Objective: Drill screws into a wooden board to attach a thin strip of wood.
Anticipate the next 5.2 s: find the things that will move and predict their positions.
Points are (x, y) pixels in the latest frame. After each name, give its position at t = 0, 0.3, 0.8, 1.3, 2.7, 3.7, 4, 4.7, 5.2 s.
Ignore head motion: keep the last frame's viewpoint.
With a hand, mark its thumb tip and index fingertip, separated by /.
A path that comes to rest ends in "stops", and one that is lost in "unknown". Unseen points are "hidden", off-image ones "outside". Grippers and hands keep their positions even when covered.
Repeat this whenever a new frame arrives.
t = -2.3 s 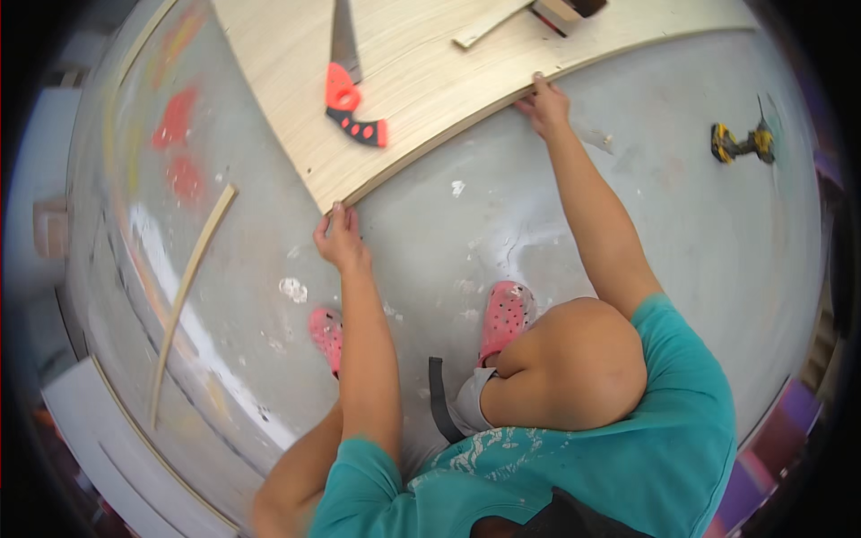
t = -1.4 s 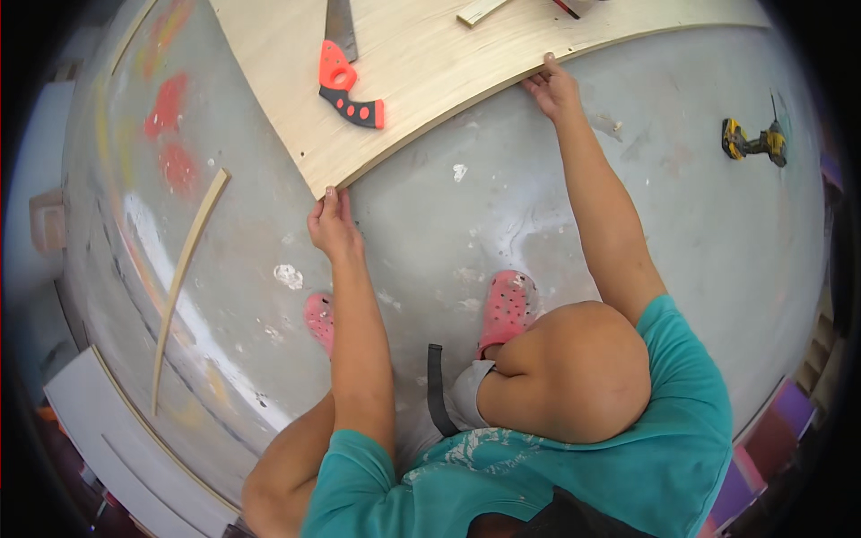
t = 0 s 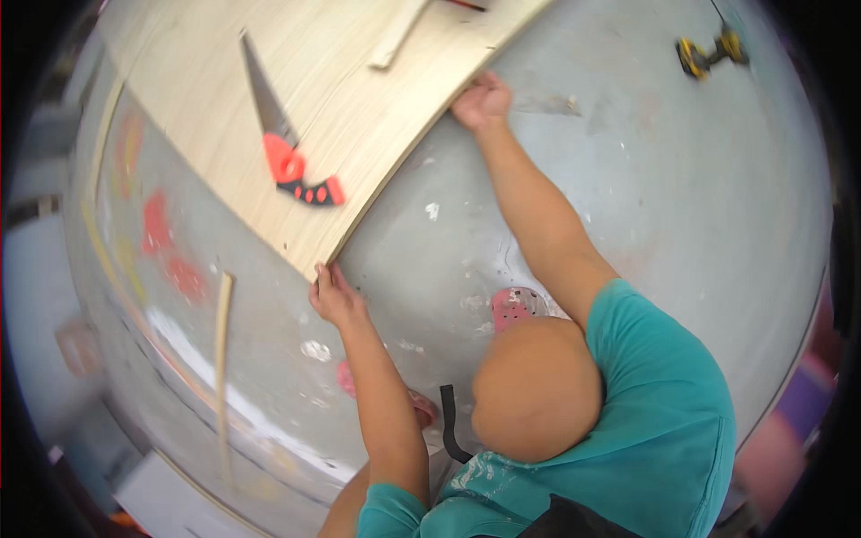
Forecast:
yellow and black cordless drill: (714, 52) (714, 52) (714, 52) (714, 52) (714, 52) (737, 47) (732, 56) (704, 76) (679, 74)
thin wooden strip: (400, 164) (459, 136) (457, 133) (433, 138) hidden hidden hidden hidden hidden
left hand: (317, 266)/(318, 269) (353, 252)/(359, 250) (352, 245)/(359, 246) (344, 241)/(349, 240) (281, 272)/(277, 273) outside outside outside (532, 27)/(532, 25)
right hand: (487, 69)/(464, 59) (533, 58)/(521, 47) (530, 56)/(517, 46) (485, 52)/(484, 59) (634, 133)/(646, 123) (727, 50)/(728, 49) (718, 59)/(718, 61) (685, 95)/(685, 86) (662, 88)/(657, 83)

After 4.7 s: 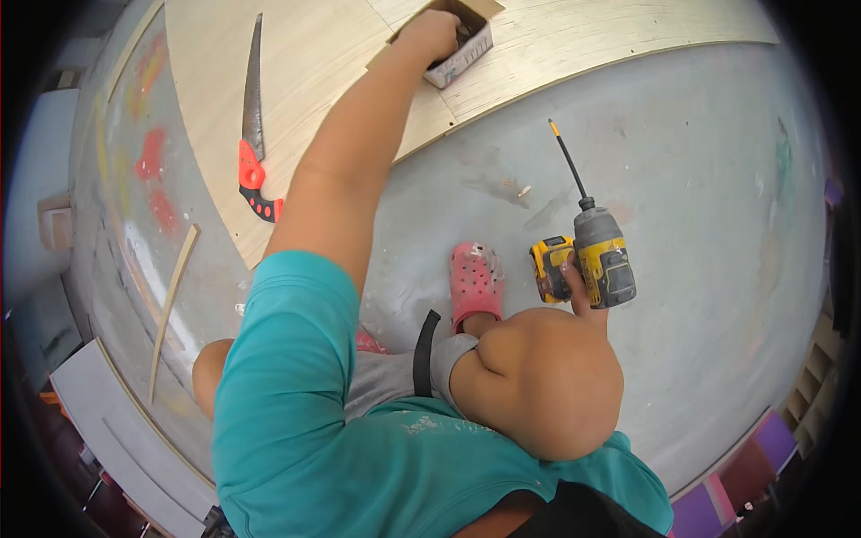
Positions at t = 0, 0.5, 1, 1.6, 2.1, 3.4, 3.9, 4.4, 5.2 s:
yellow and black cordless drill: (589, 262) (560, 243) (502, 261) (530, 280) (514, 271) (375, 179) (361, 195) (518, 195) (611, 193)
small black screw: hidden (429, 156) (417, 174) (433, 181) (434, 161) (407, 146) (406, 150) (423, 129) (423, 129)
left hand: (452, 41)/(455, 31) (414, 152)/(413, 150) (388, 181)/(389, 165) (403, 195)/(395, 161) (411, 185)/(420, 180) (368, 170)/(371, 162) (363, 176)/(368, 171) (362, 204)/(354, 199) (366, 185)/(353, 185)
right hand: (564, 264)/(574, 253) (544, 245)/(549, 234) (483, 240)/(486, 228) (527, 286)/(529, 270) (509, 293)/(509, 273) (366, 210)/(376, 190) (351, 228)/(360, 208) (502, 224)/(502, 199) (493, 233)/(501, 212)

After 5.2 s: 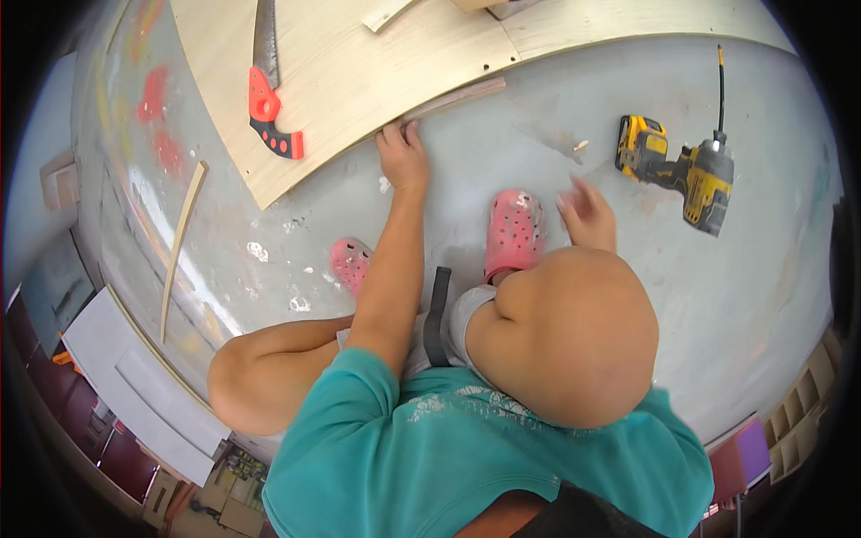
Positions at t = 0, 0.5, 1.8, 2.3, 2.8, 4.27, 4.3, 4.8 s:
thin wooden strip: (420, 110) (376, 146) (400, 117) (305, 208) (279, 228) (437, 110) stops
left hand: (416, 127)/(399, 125) (304, 179)/(317, 175) (304, 176)/(318, 158) (249, 249)/(246, 241) (242, 257)/(240, 248) (293, 185)/(302, 177) stops
right hand: (562, 204)/(571, 181) (483, 124)/(483, 104) (480, 66)/(479, 57) (404, 142)/(404, 132) (338, 182)/(346, 176) (539, 74)/(527, 59) (543, 73)/(532, 59) (550, 74)/(538, 59)

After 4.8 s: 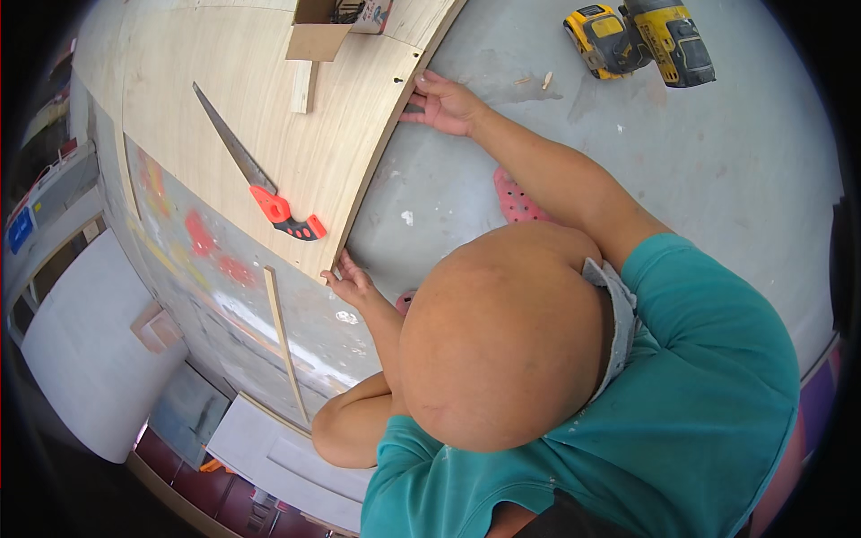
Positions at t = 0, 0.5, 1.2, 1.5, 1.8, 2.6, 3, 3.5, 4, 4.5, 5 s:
thin wooden strip: (371, 169) (374, 167) (359, 203) (355, 227) (356, 231) (347, 214) (358, 186) (366, 168) (372, 166) (362, 171) (359, 173)
left hand: (319, 276)/(329, 263) (321, 277)/(330, 264) (309, 289)/(306, 286) (310, 310)/(309, 307) (313, 301)/(311, 306) (312, 264)/(323, 248) (330, 191)/(342, 180) (337, 175)/(346, 164) (343, 172)/(350, 163) (335, 177)/(343, 166) (334, 179)/(343, 168)
right hand: (415, 76)/(401, 71) (416, 73)/(397, 68) (463, 197)/(464, 171) (588, 174)/(635, 149) (559, 156)/(592, 120) (359, 137)/(369, 132) (408, 97)/(394, 93) (419, 68)/(398, 64) (422, 64)/(403, 57) (411, 76)/(397, 71) (402, 78)/(392, 63)

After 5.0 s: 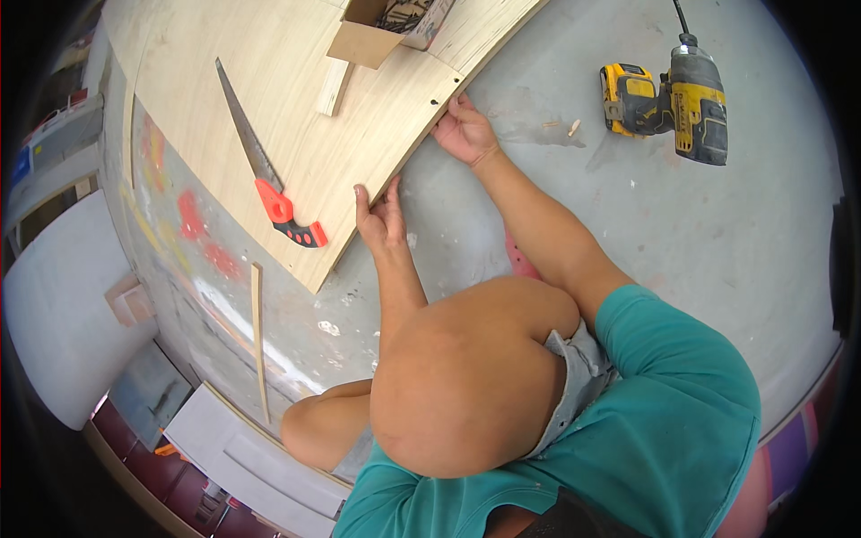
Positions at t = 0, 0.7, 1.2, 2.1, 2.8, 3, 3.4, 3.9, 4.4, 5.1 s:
yellow and black cordless drill: (674, 104) (674, 115) (636, 132) (543, 95) (518, 71) (510, 70) (501, 72) (500, 71) (498, 72) (496, 79)
thin wooden strip: (385, 187) (356, 219) (342, 253) (338, 255) stops
small black screw: (435, 101) (435, 101) (435, 101) (434, 124) (424, 133) (416, 136) (409, 144) (403, 150) (394, 157) (383, 172)
left hand: (355, 188)/(365, 177) (335, 213)/(344, 201) (323, 248)/(327, 237) (319, 250)/(323, 240) stops
right hand: (451, 98)/(442, 80) (608, 148)/(650, 113) (452, 305)/(450, 278) (351, 305)/(356, 282) (325, 295)/(332, 260) (320, 290)/(326, 254) (313, 292)/(320, 257) (323, 279)/(330, 248) (328, 264)/(336, 251) (339, 271)/(347, 258)

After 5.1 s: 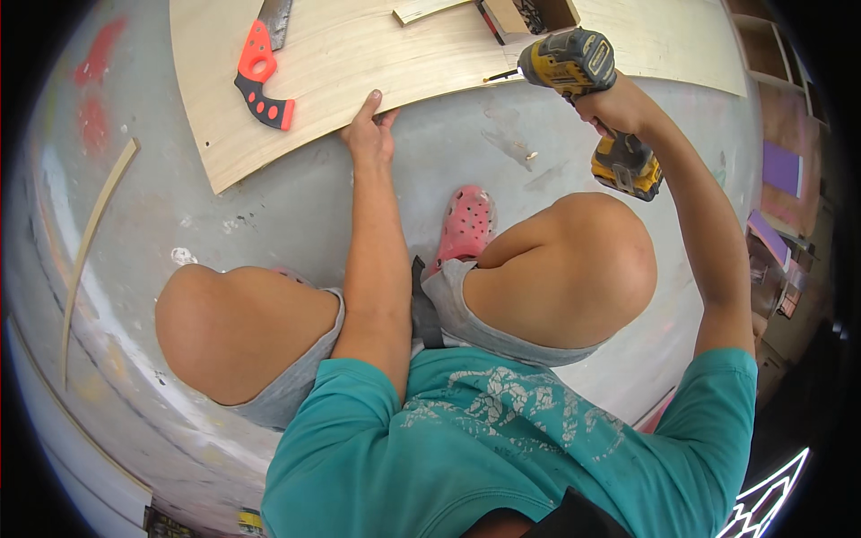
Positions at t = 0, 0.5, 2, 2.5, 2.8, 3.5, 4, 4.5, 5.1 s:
yellow and black cordless drill: (592, 89) (629, 172) (604, 77) (619, 83) (613, 81) (614, 84) (569, 84) (657, 155) (655, 190)
thin wooden strip: (382, 114) hidden hidden hidden hidden hidden hidden hidden (535, 110)
small black screw: (484, 81) (523, 67) (494, 78) (495, 77) (495, 78) (489, 77) (486, 73) stops
left hand: (376, 95)/(367, 90) (534, 94)/(527, 92) (492, 84)/(504, 82) (507, 87)/(514, 81) (507, 88)/(512, 82) (510, 82)/(515, 77) (489, 84)/(497, 82) (505, 102)/(497, 71) (548, 131)/(555, 105)
right hand: (585, 110)/(585, 107) (615, 178)/(619, 169) (605, 101)/(604, 98) (620, 105)/(614, 99) (616, 104)/(616, 107) (615, 106)/(610, 100) (572, 97)/(572, 101) (649, 165)/(644, 149) (646, 182)/(648, 181)

